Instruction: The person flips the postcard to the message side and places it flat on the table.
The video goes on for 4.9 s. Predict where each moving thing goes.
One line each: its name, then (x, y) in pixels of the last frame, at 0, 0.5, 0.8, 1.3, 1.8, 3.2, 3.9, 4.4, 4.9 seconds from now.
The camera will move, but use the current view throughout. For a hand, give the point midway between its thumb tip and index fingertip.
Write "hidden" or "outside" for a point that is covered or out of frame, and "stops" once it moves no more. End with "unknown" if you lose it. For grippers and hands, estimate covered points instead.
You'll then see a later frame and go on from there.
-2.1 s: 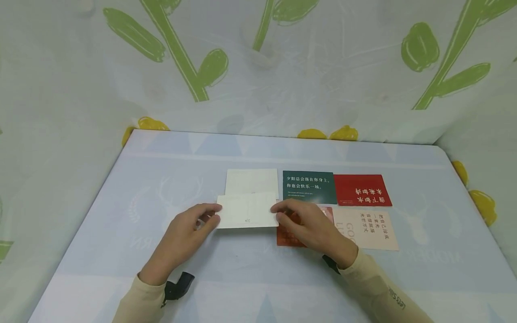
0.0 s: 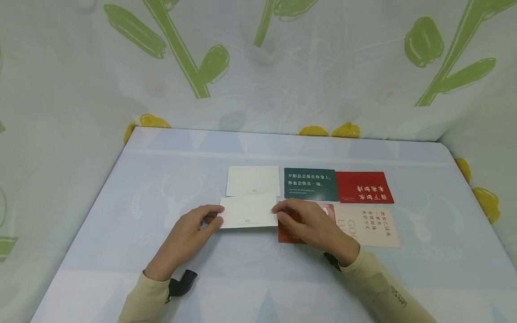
white postcard: (249, 211) (251, 216) (250, 216) (249, 216) (248, 216) (268, 227) stops
left hand: (221, 216) (221, 215) (221, 218) (220, 218) (218, 219) (241, 195) (268, 188) (279, 182) (287, 179)
right hand: (274, 217) (276, 216) (280, 214) (280, 212) (281, 213) (321, 189) (334, 184) (331, 187) (327, 184)

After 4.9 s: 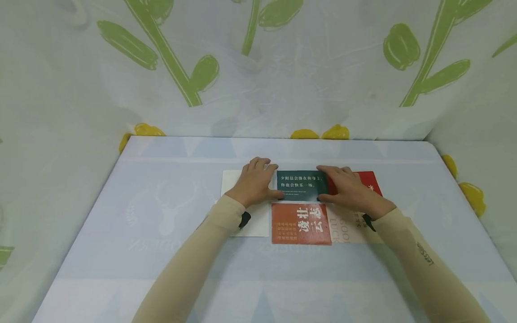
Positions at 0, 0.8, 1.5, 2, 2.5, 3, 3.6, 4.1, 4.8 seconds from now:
right hand: (318, 185) (317, 185) (324, 177) (331, 188) (331, 190) (334, 190) (331, 178) (331, 178) (329, 184)

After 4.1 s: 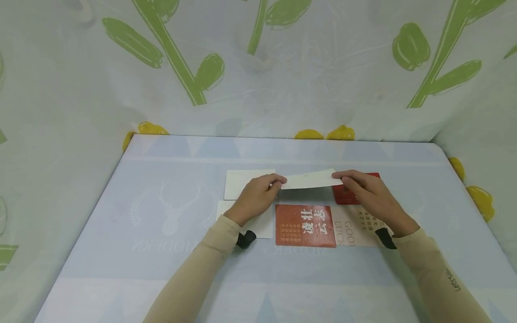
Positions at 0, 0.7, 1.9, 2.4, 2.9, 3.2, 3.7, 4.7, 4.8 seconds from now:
dark green postcard with white back: (310, 179) (308, 181) (301, 188) stops
left hand: (282, 183) (281, 184) (275, 187) (276, 193) (280, 206) (281, 215) (289, 225) (301, 227) (300, 225)
right hand: (336, 179) (334, 186) (331, 188) (340, 188) (346, 193) (345, 198) (343, 207) (330, 224) (330, 225)

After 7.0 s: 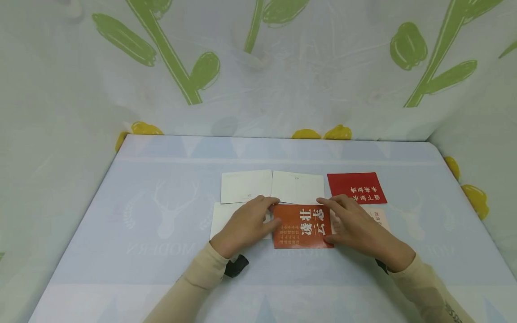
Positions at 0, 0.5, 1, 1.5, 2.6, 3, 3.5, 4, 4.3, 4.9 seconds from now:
left hand: (278, 212) (278, 211) (277, 217) (277, 218) (274, 220) (273, 220) (272, 218) (275, 216) (276, 216) (275, 222)
right hand: (319, 221) (320, 220) (321, 220) (322, 216) (319, 217) (317, 217) (317, 217) (325, 224) (332, 226) (333, 227)

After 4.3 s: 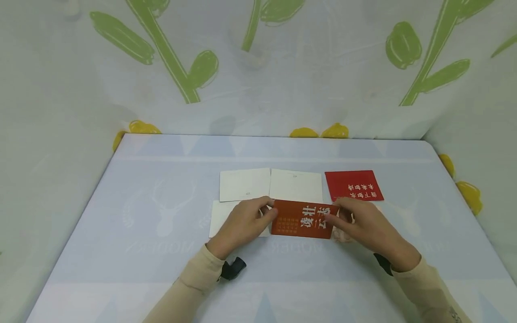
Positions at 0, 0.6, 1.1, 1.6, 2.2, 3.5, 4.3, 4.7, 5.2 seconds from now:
orange postcard with white back: (304, 219) (305, 218) (306, 214) (302, 205) (303, 209) (296, 223) stops
right hand: (330, 222) (331, 224) (336, 219) (335, 211) (332, 213) (326, 225) (332, 217) (328, 217) (324, 216)

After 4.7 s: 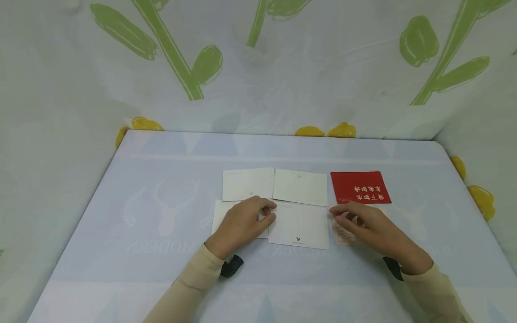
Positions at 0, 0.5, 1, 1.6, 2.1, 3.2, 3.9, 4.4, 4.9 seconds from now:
left hand: (273, 213) (273, 213) (274, 210) (279, 204) (296, 197) (333, 182) (332, 188) (333, 187) (337, 183)
right hand: (333, 220) (329, 219) (338, 213) (363, 201) (383, 193) (376, 182) (368, 184) (371, 181) (382, 179)

